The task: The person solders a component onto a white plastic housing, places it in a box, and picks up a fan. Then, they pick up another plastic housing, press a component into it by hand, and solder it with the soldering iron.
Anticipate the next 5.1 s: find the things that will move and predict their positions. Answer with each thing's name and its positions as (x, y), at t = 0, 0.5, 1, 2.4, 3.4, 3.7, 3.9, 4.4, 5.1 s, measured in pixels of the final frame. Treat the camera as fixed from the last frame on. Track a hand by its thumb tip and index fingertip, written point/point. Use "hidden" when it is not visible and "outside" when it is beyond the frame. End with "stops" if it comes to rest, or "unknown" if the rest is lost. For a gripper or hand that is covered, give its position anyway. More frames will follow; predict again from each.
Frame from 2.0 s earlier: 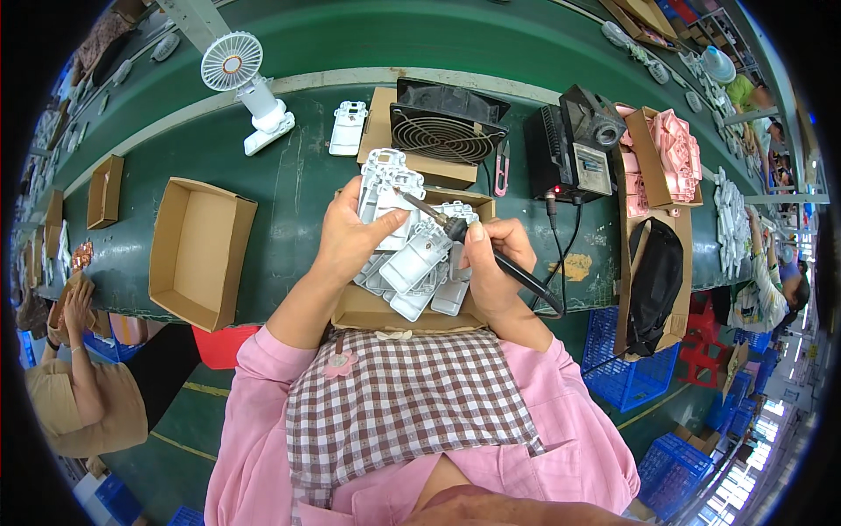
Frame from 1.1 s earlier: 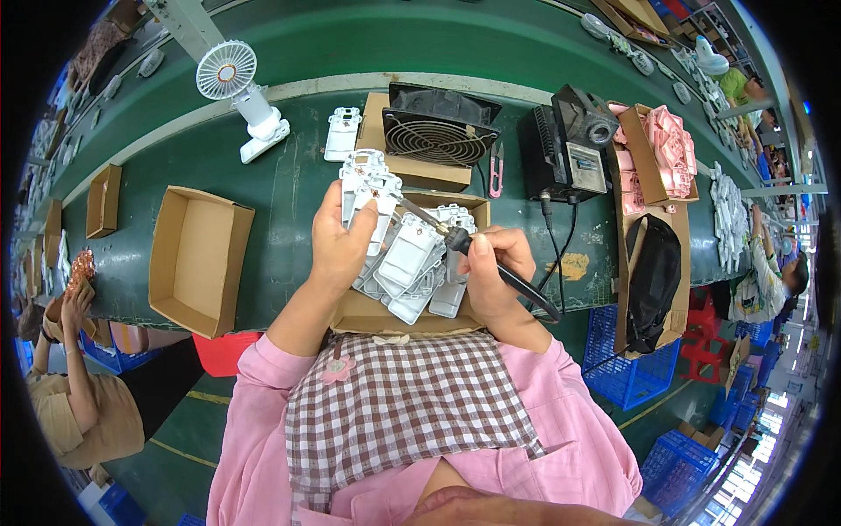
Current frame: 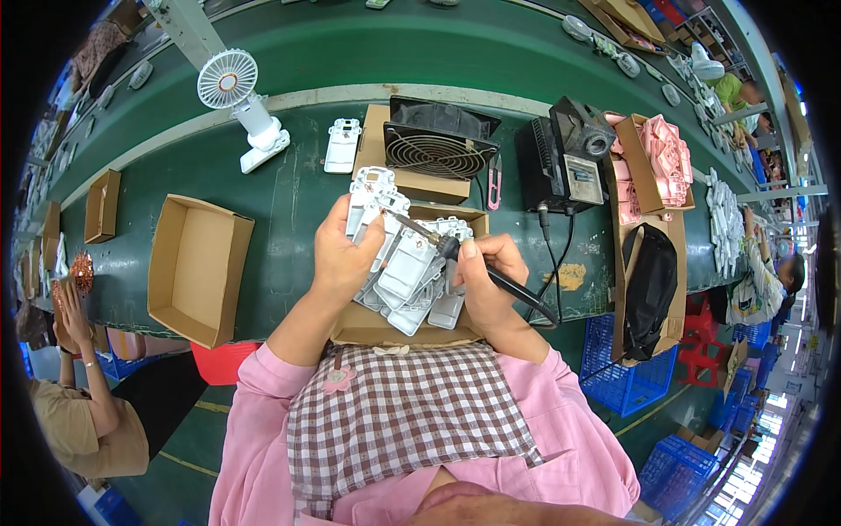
black-handled soldering iron: (455, 250) (452, 249) (470, 257) (456, 250) (481, 250) (564, 252) (624, 246) (620, 194) (595, 151)
cardboard box of white plastic housings: (411, 279) (411, 279) (411, 279) (411, 279) (411, 279) (404, 273) (404, 271) (305, 96) (362, 30)
white plastic housing: (369, 205) (374, 207) (369, 213) (379, 223) (367, 238) (357, 243) (357, 243) hidden hidden
left hand: (381, 221)/(380, 206) (384, 223)/(380, 208) (380, 224)/(377, 204) (382, 221)/(385, 208) (356, 240)/(352, 220) (334, 286)/(321, 269) (331, 285)/(327, 272) (176, 147)/(201, 135) (345, 42)/(349, 48)
right hand: (465, 246)/(470, 254) (461, 246)/(467, 255) (483, 256)/(487, 260) (469, 244)/(473, 253) (496, 245)/(499, 256) (580, 245)/(578, 260) (633, 247)/(630, 254) (626, 198)/(627, 204) (590, 168)/(591, 159)

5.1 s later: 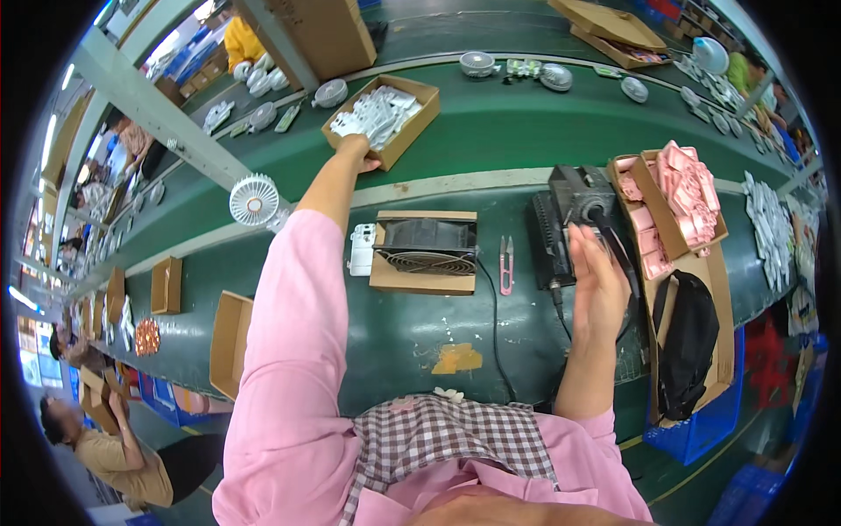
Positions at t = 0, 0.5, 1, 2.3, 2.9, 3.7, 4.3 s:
cardboard box of white plastic housings: (382, 121) (355, 120) stops
white plastic housing: (361, 250) (365, 247) (330, 306) (326, 347) (335, 347) (297, 359) (309, 371)
left hand: (366, 139)/(372, 143) (374, 256)/(351, 240) (337, 298)/(342, 285) (348, 342)/(347, 324) (350, 340)/(352, 323) (313, 357)/(314, 341) (324, 367)/(328, 349)
right hand: (594, 240)/(598, 227) (430, 345)/(432, 338) (365, 323)/(360, 311) (353, 333)/(348, 327) (370, 319)/(370, 314) (368, 159)/(363, 145) (360, 250)/(368, 243)

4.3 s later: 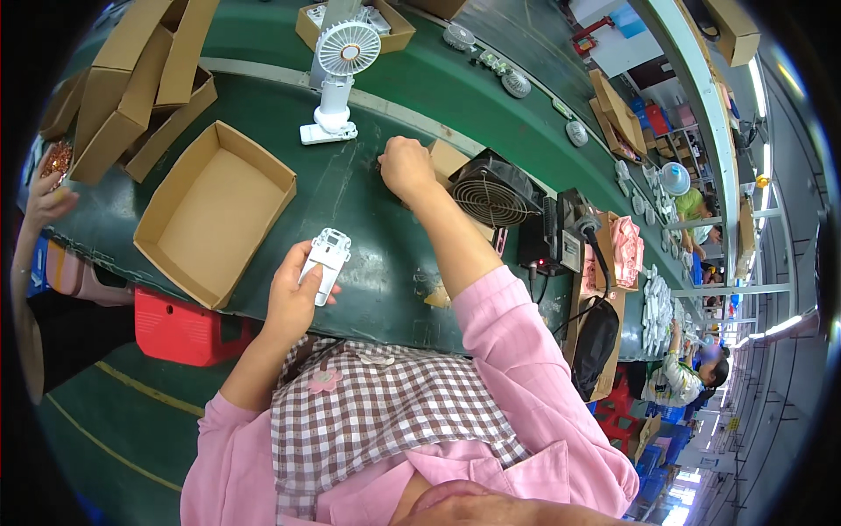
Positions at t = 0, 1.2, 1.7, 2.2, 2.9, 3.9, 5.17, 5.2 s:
white plastic housing: (325, 263) (313, 251) (315, 249) (318, 249) (333, 260) (330, 269) (336, 269) (338, 269)
left hand: (320, 265)/(326, 246) (314, 247)/(315, 233) (316, 245)/(318, 231) (318, 243)/(319, 230) (336, 254)/(336, 242) (330, 256)/(339, 249) (341, 268)/(348, 256) (342, 268)/(349, 256)
right hand: (382, 161)/(392, 159) (372, 186)/(373, 181) (369, 210)/(370, 206) (352, 226)/(356, 218) (340, 243)/(347, 232) (341, 252)/(346, 244) (345, 261)/(351, 250) (345, 261)/(351, 250)

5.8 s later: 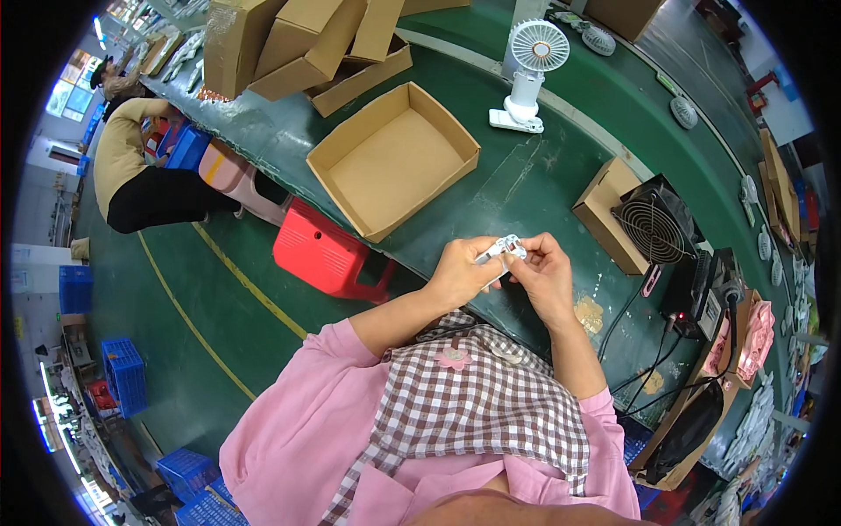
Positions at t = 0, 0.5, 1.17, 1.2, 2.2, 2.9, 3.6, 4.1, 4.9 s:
black-handled soldering iron: (732, 302) (732, 302) (732, 302) (732, 302) (732, 302) (730, 313) (611, 330) stops
white plastic housing: (497, 258) (511, 265) (521, 274) (523, 276) (442, 269) (510, 270) (568, 267) stops
left hand: (506, 261)/(514, 252) (401, 235)/(415, 215) (292, 49)/(268, 20) (331, 68)/(322, 33) (450, 262)/(458, 254) (517, 266)/(522, 262) (576, 260)/(581, 259) stops
right hand: (510, 255)/(517, 250) (528, 262)/(535, 250) (535, 266)/(538, 252) (538, 268)/(540, 256) (699, 335)/(709, 338) (733, 299)/(732, 304) (611, 331)/(617, 341) (604, 328)/(612, 337) (607, 327)/(613, 335)

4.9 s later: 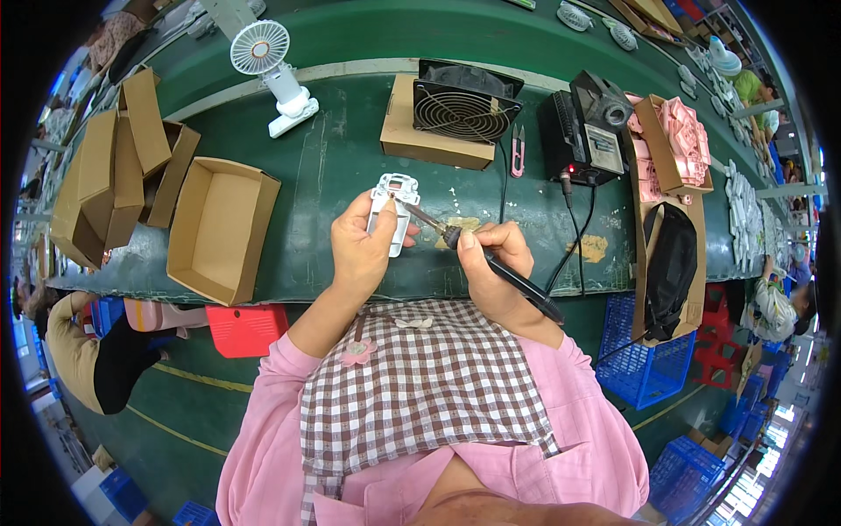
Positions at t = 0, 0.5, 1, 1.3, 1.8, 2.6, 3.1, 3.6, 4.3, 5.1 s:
black-handled soldering iron: (459, 239) (459, 238) (457, 236) (471, 232) (639, 186) (620, 123) (627, 131) stops
white plastic housing: (392, 212) (396, 214) (397, 215) (392, 210) (330, 156) (288, 158) (220, 71) hidden hidden hidden
left hand: (391, 201)/(402, 194) (396, 203)/(405, 195) (396, 206)/(405, 196) (392, 201)/(403, 193) (331, 162)/(342, 143) (287, 159)/(302, 144) (216, 58)/(222, 59) (204, 58)/(207, 58) unknown
right hand: (461, 239)/(476, 241) (463, 236)/(478, 238) (460, 235)/(474, 238) (475, 233)/(490, 235) (638, 180)/(637, 193) (611, 129)/(619, 120) (621, 189)/(621, 174) (586, 189)/(584, 179) (523, 205)/(518, 194) (528, 279)/(529, 271)

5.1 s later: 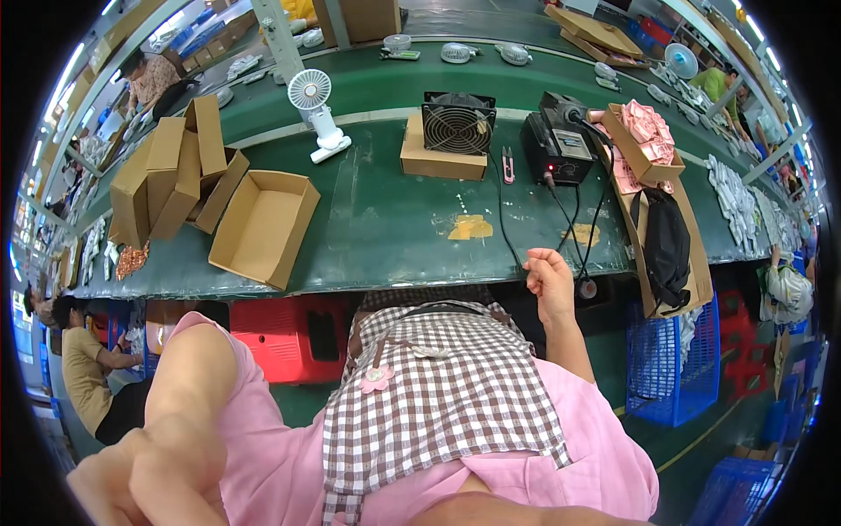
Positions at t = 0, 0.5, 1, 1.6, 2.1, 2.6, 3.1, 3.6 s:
right hand: (532, 259)/(531, 253) (565, 271)/(565, 265) (667, 257)/(690, 254) (673, 243)/(687, 251) (688, 236)/(694, 245) (673, 217)/(686, 225) (674, 221)/(684, 222) (660, 222)/(665, 225)

